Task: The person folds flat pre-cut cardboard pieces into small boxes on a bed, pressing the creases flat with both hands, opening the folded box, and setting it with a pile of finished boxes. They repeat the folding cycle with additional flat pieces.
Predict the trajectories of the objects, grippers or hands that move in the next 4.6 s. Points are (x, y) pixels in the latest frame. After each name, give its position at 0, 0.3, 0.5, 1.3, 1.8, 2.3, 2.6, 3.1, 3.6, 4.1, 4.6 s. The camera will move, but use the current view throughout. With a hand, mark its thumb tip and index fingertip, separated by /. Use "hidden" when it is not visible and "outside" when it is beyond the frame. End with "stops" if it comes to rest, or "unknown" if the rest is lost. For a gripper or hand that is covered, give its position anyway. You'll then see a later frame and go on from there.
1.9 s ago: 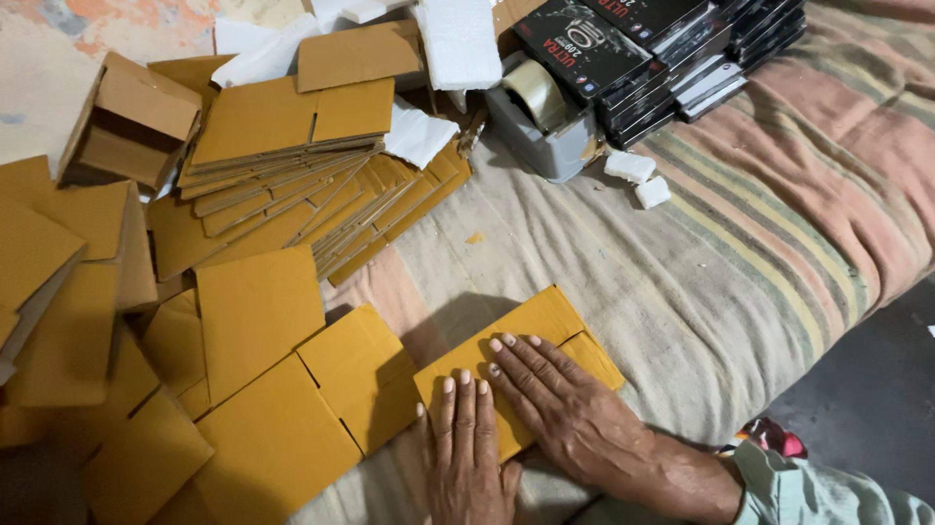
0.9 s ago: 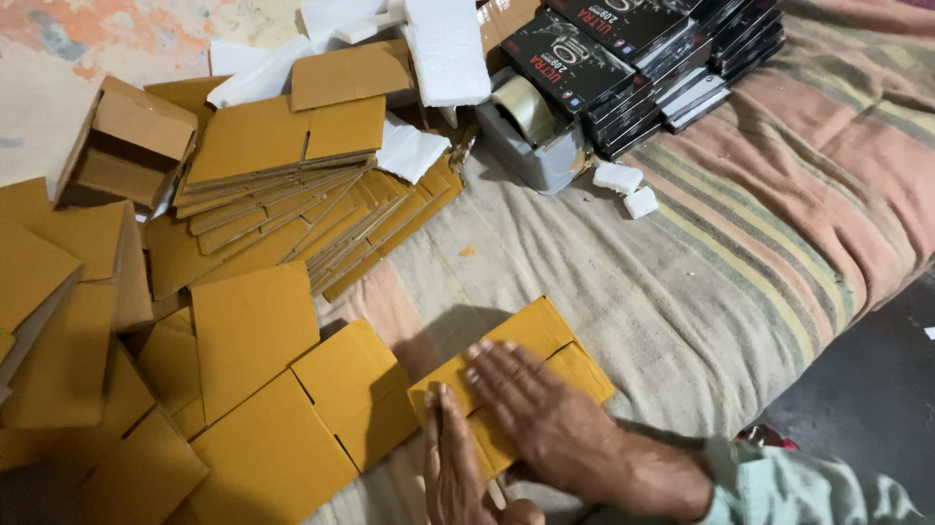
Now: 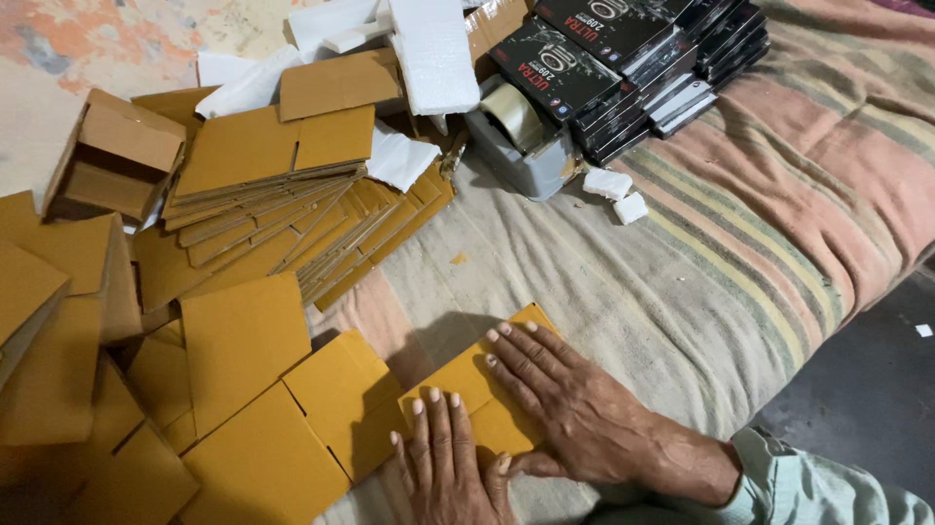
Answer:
left hand: (505, 452)/(450, 398) (506, 470)/(441, 406) (522, 465)/(434, 405) (496, 442)/(449, 379) (525, 468)/(462, 375) (478, 383)/(447, 348) (456, 368)/(445, 359) (468, 369)/(455, 355) (466, 373)/(455, 369) stops
right hand: (505, 478)/(491, 350) (546, 468)/(500, 352) (536, 442)/(510, 344) (504, 432)/(472, 375) (508, 456)/(476, 370) (522, 413)/(502, 351) (458, 375)/(460, 352) (462, 372)/(477, 350) (472, 369)/(493, 353) (477, 368)/(498, 351) (468, 359)/(491, 346)

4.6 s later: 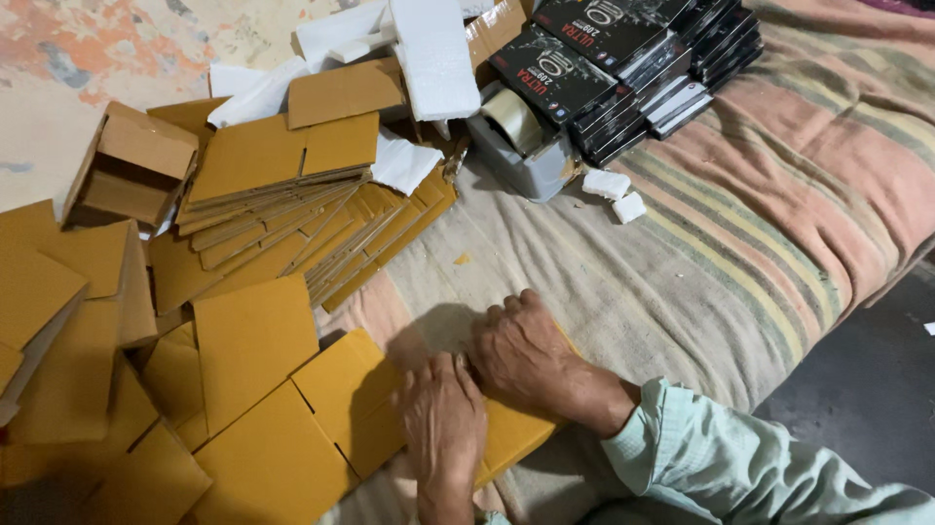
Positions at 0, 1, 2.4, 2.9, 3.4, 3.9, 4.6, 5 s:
yellow folded cardboard box: (495, 394) (498, 399) (486, 396) (499, 404) (497, 401) (496, 392) (501, 366) (500, 369)
left hand: (464, 365)/(453, 372) (460, 376)/(444, 342) (463, 366)/(448, 355) (430, 375)/(419, 362) (523, 466)/(449, 415) (440, 419)/(419, 402) (521, 482)/(433, 404) (480, 448)/(434, 403)
right hand: (471, 357)/(494, 343) (504, 460)/(472, 377) (467, 357)/(494, 340) (568, 396)/(539, 308) (541, 462)/(517, 383) (544, 358)/(551, 311) (569, 397)/(528, 349) (558, 379)/(534, 304)

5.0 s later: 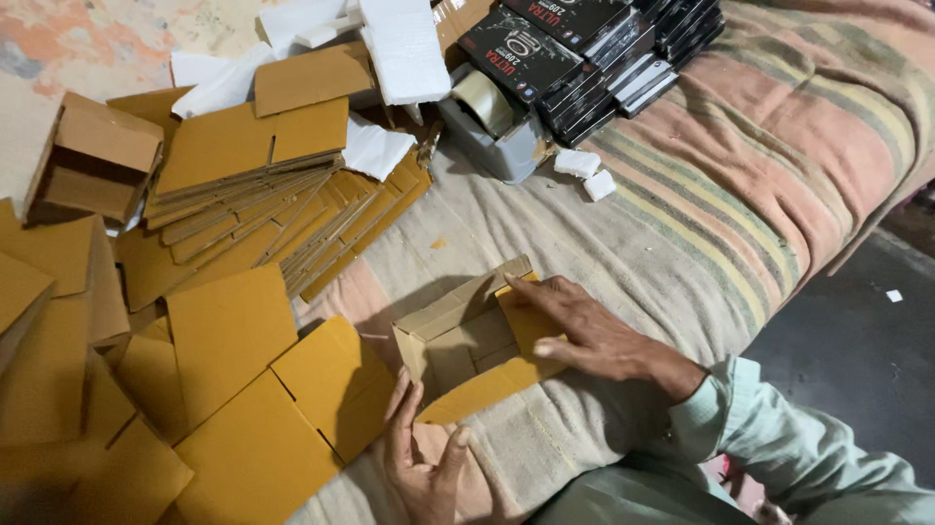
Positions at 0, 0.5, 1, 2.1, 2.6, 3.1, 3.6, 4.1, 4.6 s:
left hand: (461, 424)/(414, 383) (448, 370)/(394, 341) (442, 372)/(429, 345) (444, 374)/(398, 356) (468, 318)/(455, 328) (434, 328)/(428, 346) (435, 330)/(433, 342) (472, 318)/(461, 307) (418, 340)/(419, 338)
right hand: (533, 353)/(510, 284) (523, 335)/(530, 270) (501, 336)/(513, 267) (497, 308)/(481, 281) (480, 329)/(493, 297) (483, 316)/(492, 300) (493, 313)/(494, 301) (492, 312)/(496, 294) (420, 352)/(435, 339)

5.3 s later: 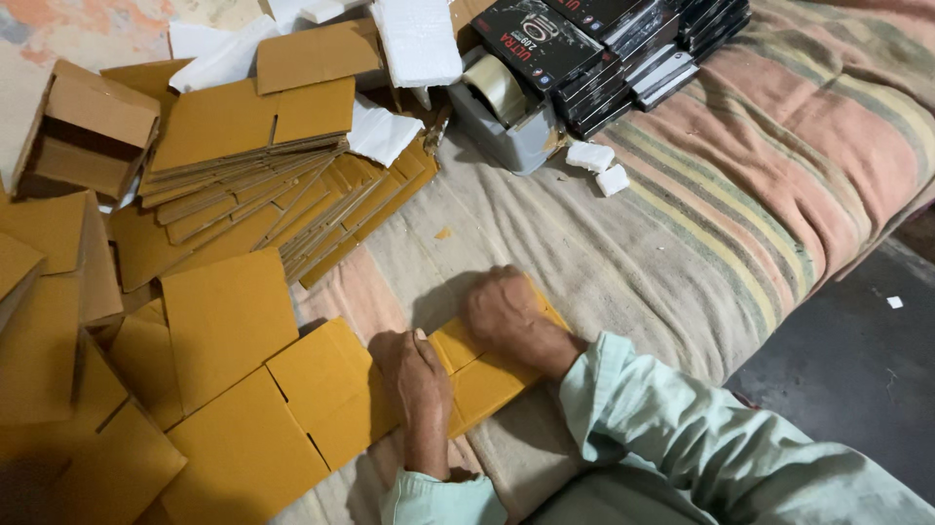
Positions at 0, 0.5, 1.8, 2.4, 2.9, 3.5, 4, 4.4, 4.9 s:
left hand: (422, 335)/(418, 332) (420, 335)/(419, 336) (447, 318)/(441, 329) (510, 423)/(459, 336) (505, 409)/(450, 340) (506, 405)/(461, 333) (476, 348)/(442, 319) (440, 363)/(388, 347) (439, 364)/(407, 350)
right hand: (470, 318)/(481, 311) (471, 314)/(482, 307) (463, 318)/(479, 313) (493, 423)/(467, 319) (515, 407)/(482, 318) (501, 404)/(470, 316) (484, 343)/(485, 286) (518, 308)/(524, 258) (510, 317)/(516, 268)

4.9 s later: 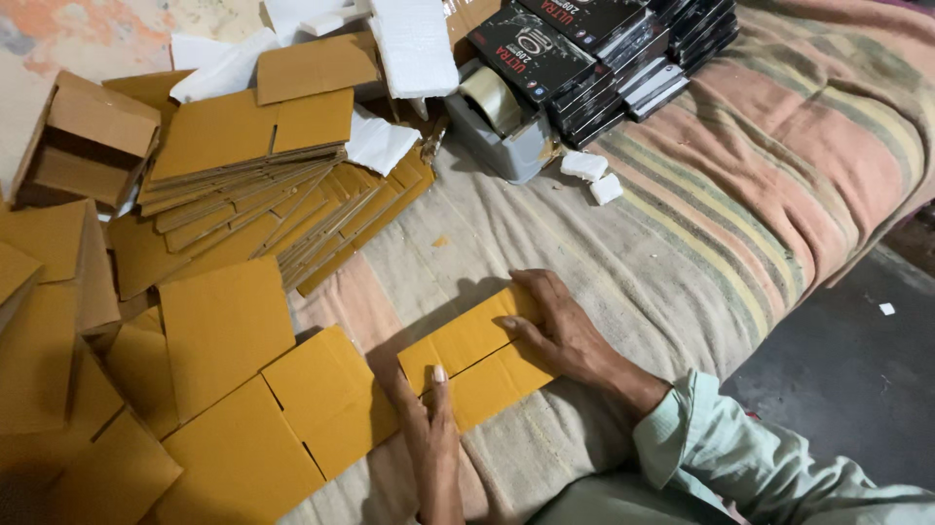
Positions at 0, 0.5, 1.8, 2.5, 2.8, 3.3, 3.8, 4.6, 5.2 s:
yellow folded cardboard box: (479, 356) (456, 321) (478, 394) (486, 382) (487, 385) (494, 381) (495, 378) hidden hidden
yellow pre-cut cardboard box blank: (269, 440) (269, 440) (269, 440) (269, 440) (269, 440) (269, 440) (269, 440) (290, 427) (391, 371)
left hand: (436, 371)/(404, 357) (432, 371)/(365, 339) (431, 497)/(385, 420) (440, 402)/(428, 368) (454, 361)/(436, 343) (542, 455)/(464, 367) (507, 448)/(438, 399) (231, 466)/(186, 519) (270, 516)/(294, 474)
right hand: (506, 324)/(512, 276) (503, 316)/(501, 243) (498, 343)/(511, 279) (465, 370)/(473, 358) (485, 350)/(490, 337) (507, 460)/(478, 357) (548, 350)/(546, 305) outside/(331, 477) (479, 302)/(468, 295)

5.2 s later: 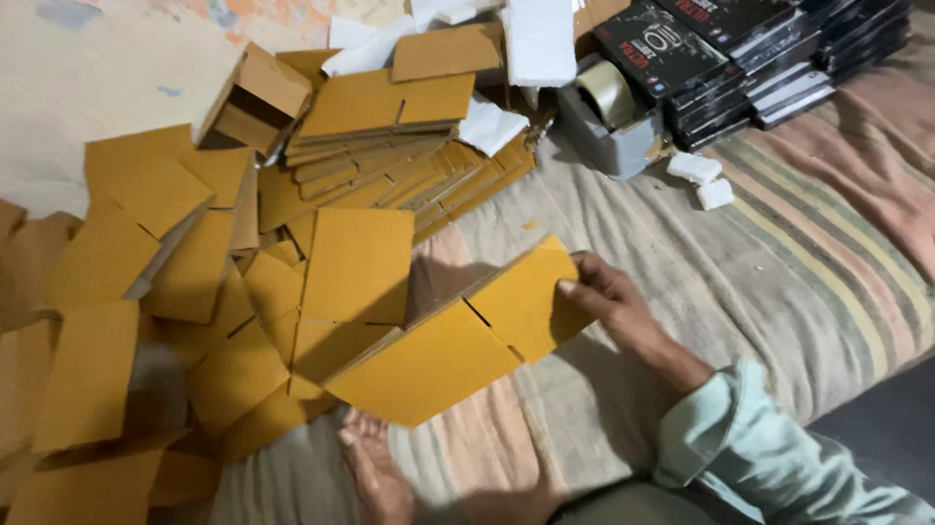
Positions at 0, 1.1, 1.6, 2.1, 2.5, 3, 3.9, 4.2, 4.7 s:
yellow pre-cut cardboard box blank: (467, 332) (533, 349) (545, 355) (545, 357) (537, 355) (530, 330) (524, 332) (535, 322) (535, 330)
left hand: (342, 437)/(365, 409) (476, 341)/(458, 313) (466, 333)/(468, 315) (414, 415)/(470, 362) (475, 374)/(453, 329) (453, 331)/(454, 304) (453, 330)/(453, 301) (488, 311)/(480, 295) (521, 294)/(512, 290)
right hand: (560, 285)/(550, 278) (553, 272)/(547, 272) (592, 330)/(578, 271) (681, 348)/(605, 282) (596, 346)/(593, 285) (589, 264)/(578, 253) (530, 307)/(542, 264) (492, 305)/(506, 293) (544, 288)/(551, 269)

